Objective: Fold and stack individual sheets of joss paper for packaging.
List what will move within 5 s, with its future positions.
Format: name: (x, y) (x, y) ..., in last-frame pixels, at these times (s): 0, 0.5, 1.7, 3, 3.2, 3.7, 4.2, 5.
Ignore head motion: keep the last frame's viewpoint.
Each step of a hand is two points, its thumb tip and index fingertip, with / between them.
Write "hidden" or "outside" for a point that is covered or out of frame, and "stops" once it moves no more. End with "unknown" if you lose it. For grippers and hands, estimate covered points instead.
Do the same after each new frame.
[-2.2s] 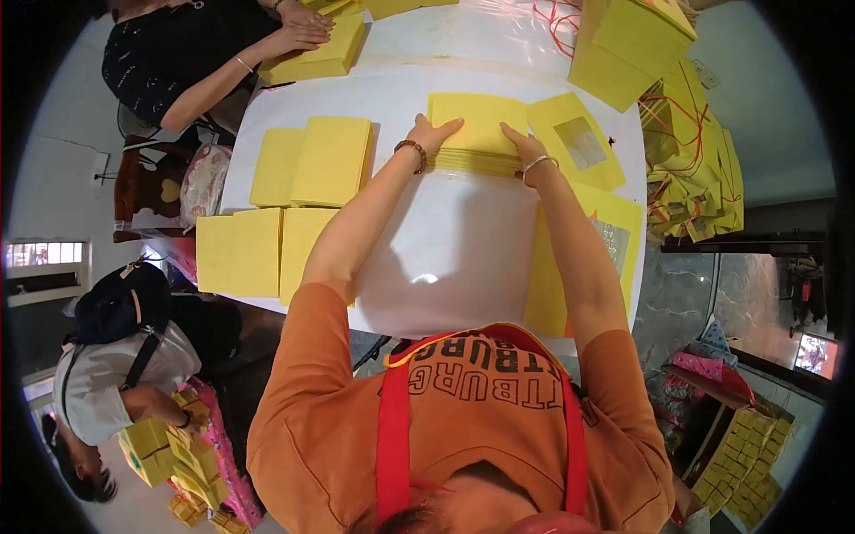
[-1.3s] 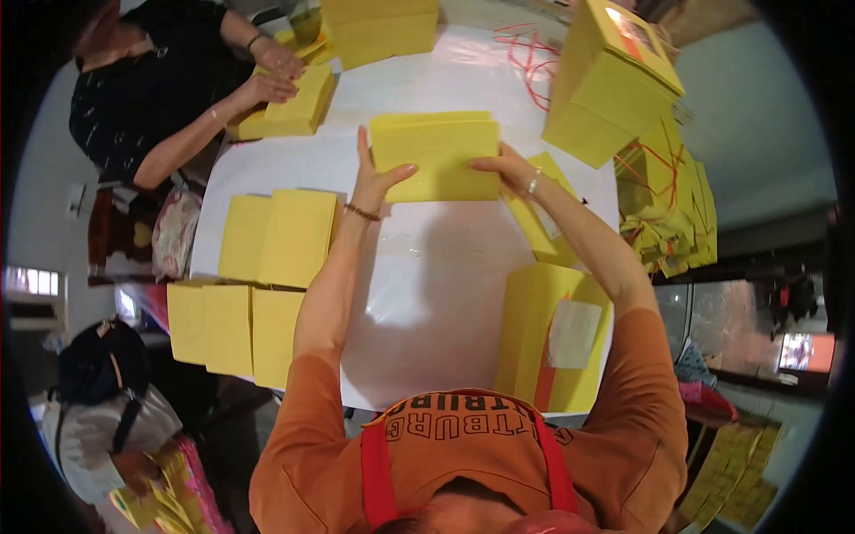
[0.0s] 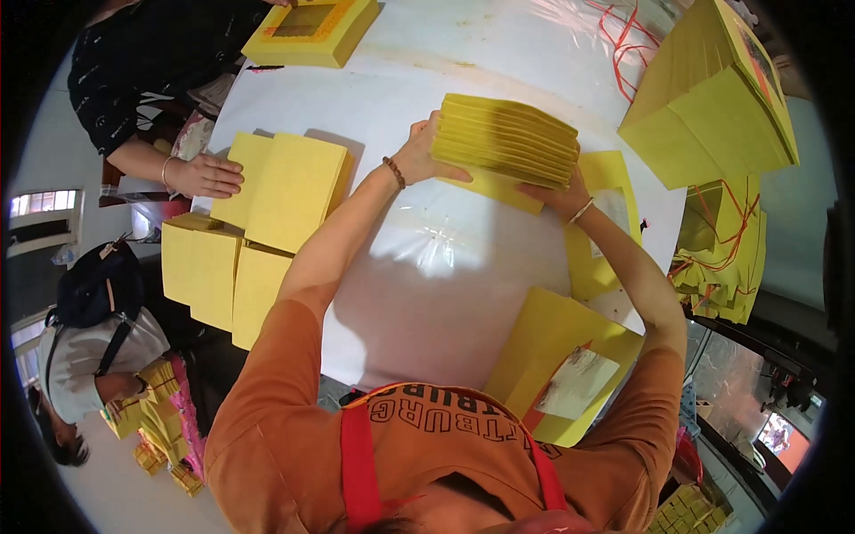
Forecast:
stack of folded yellow joss paper: (506, 148) (503, 108) (516, 156) (524, 143) (509, 151) (508, 154) (483, 157) (491, 135)
left hand: (464, 184)/(457, 119) (448, 135)/(460, 92) (491, 209)/(463, 117) (498, 221)/(431, 84) (491, 215)/(441, 108) (481, 205)/(482, 63) (456, 172)/(458, 76) (451, 162)/(442, 96)
right hand: (519, 191)/(544, 136) (525, 156)/(531, 126) (503, 206)/(506, 168) (510, 197)/(517, 149) (502, 204)/(501, 158) (498, 200)/(512, 138) (507, 188)/(525, 93) (536, 212)/(584, 118)

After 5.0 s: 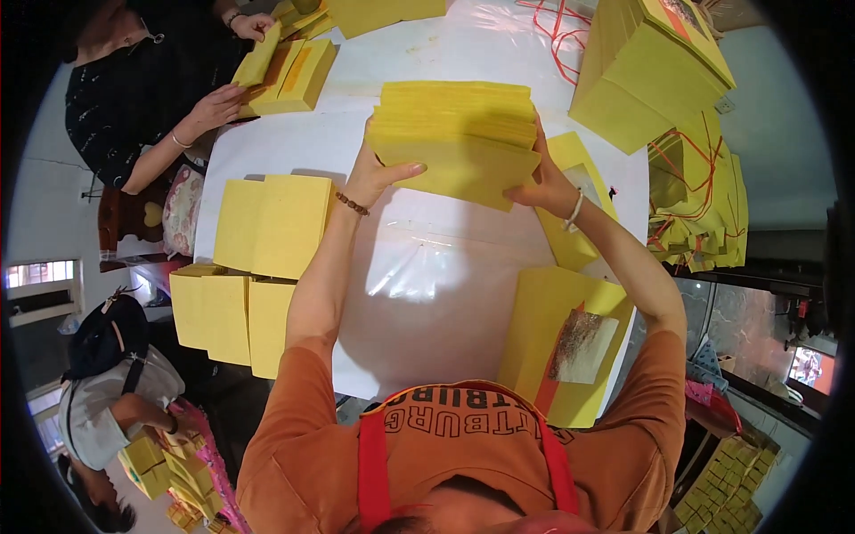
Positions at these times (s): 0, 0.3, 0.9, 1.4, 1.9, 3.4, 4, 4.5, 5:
stack of folded yellow joss paper: (454, 140) (464, 164) (468, 160) (465, 156) (474, 162) (478, 147) (464, 160) (463, 156) (472, 151)
left hand: (424, 170)/(407, 116) (434, 203)/(425, 148) (437, 214)/(419, 136) (441, 184)/(414, 136) (446, 203)/(416, 124) (452, 180)/(431, 109) (448, 217)/(428, 146) (450, 208)/(437, 154) (447, 193)/(424, 126)
right hand: (507, 198)/(533, 107) (492, 214)/(517, 131) (494, 215)/(520, 126) (496, 185)/(502, 135) (495, 209)/(496, 150) (498, 203)/(538, 111) (474, 227)/(474, 154) (483, 214)/(502, 122) (493, 170)/(514, 114)

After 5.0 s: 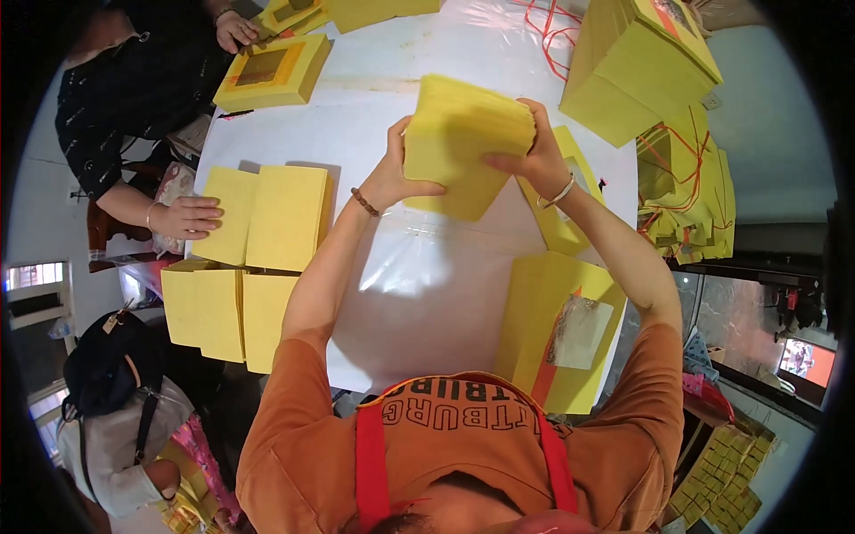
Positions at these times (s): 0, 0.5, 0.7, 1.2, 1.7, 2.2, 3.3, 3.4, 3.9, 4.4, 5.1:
stack of folded yellow joss paper: (465, 143) (475, 118) (472, 121) (468, 132) (466, 121) (459, 123) (455, 123) stops
left hand: (440, 185)/(416, 119) (440, 143)/(397, 120) (433, 119)/(417, 114) (433, 115)/(438, 127) (433, 112)/(426, 96) (416, 102)/(405, 86) (417, 144)/(425, 126) (417, 145)/(426, 124) (411, 151)/(425, 125) stops
right hand: (487, 160)/(506, 106) (522, 114)/(510, 115) (527, 114)/(512, 121) (515, 126)/(498, 140) (498, 128)/(506, 123) (490, 126)/(500, 127) (494, 114)/(482, 131) (492, 117)/(489, 125) stops

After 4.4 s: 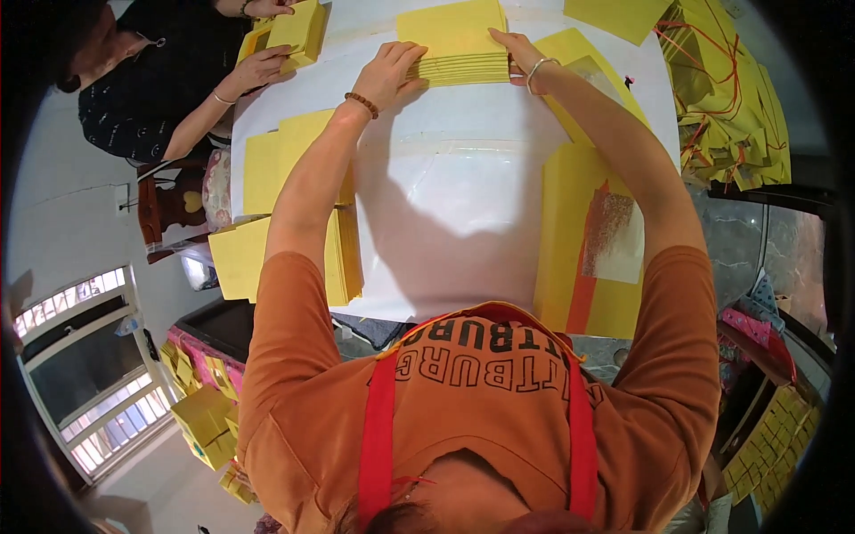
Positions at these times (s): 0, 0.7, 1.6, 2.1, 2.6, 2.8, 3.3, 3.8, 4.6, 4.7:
stack of folded yellow joss paper: (454, 43) (455, 45) (450, 42) (454, 39) (448, 25) (447, 21) (457, 32) (457, 33) (449, 53) (449, 53)
folded yellow joss paper sheet: hidden hidden hidden hidden (476, 75) (471, 74) (439, 149) (438, 146) (445, 125) (448, 122)
left hand: (419, 80)/(424, 50) (420, 84)/(426, 50) (423, 85)/(436, 47) (440, 78)/(461, 43) (438, 63)/(446, 26) (436, 57)/(443, 19) (452, 64)/(466, 42) (449, 71)/(458, 37) (460, 159)/(452, 127) (462, 158)/(455, 126)
right hand: (487, 28)/(493, 38) (485, 28)/(495, 41) (486, 26)/(496, 39) (487, 22)/(485, 39) (497, 61)/(515, 51) (488, 76)/(506, 56) (477, 157)/(470, 137) (475, 145)/(475, 132) (483, 126)/(491, 115) (488, 123)/(497, 108)

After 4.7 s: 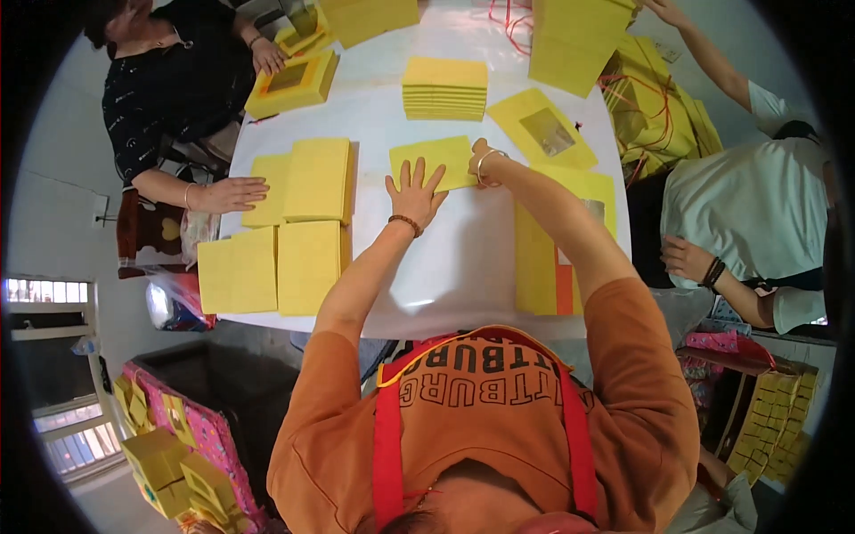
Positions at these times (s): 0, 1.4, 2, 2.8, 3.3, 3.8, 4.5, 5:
yellow joss paper sheet with silver foil: (584, 238) (579, 234) (579, 233) (576, 230) (580, 264) (575, 245) stops
left hand: (443, 193)/(439, 165) (546, 294)/(550, 280) (546, 282)/(544, 274) (531, 272)/(548, 247) (535, 295)/(546, 282) (537, 239)/(526, 232) (565, 249)/(577, 223) (567, 274)/(582, 248)
right hand: (465, 165)/(472, 155) (613, 257)/(592, 260) (624, 251)/(588, 255) (593, 272)/(588, 256) (598, 310)/(591, 294) (600, 252)/(601, 242) (594, 252)/(599, 236) (579, 263)/(590, 229)

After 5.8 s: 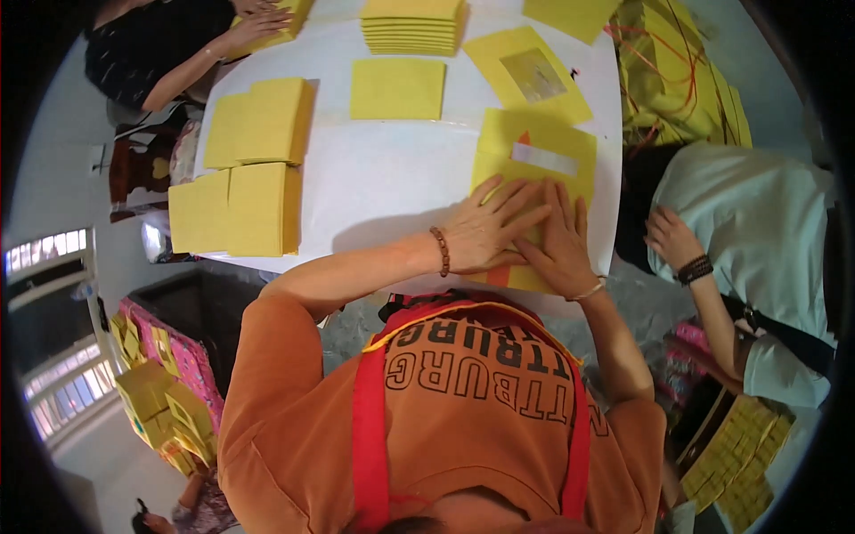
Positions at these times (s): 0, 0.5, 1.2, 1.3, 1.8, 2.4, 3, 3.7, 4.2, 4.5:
yellow joss paper sheet with silver foil: (529, 211) (535, 186) (402, 87) (403, 88) (399, 86) stops
yellow joss paper sheet with silver foil: (541, 158) (541, 158) (541, 158) (541, 158) (533, 193) (537, 198) (536, 195) (535, 202) (530, 205) (525, 190)
left hand: (523, 257)/(545, 205) (503, 190)/(526, 162) (409, 112)/(420, 86) (415, 119)/(426, 92) (428, 110)/(440, 88) (497, 260)/(497, 253) (497, 233)/(490, 232) (473, 226)/(502, 219) (480, 214)/(480, 203) (486, 187)/(487, 189)
right hand: (528, 234)/(543, 186) (645, 217)/(654, 179) (578, 241)/(584, 204) (575, 243)/(580, 206) (545, 249)/(543, 227) (581, 233)/(551, 233) (587, 235)/(555, 229) (569, 247)/(559, 233) (567, 237)/(571, 216) (565, 217)/(574, 194)

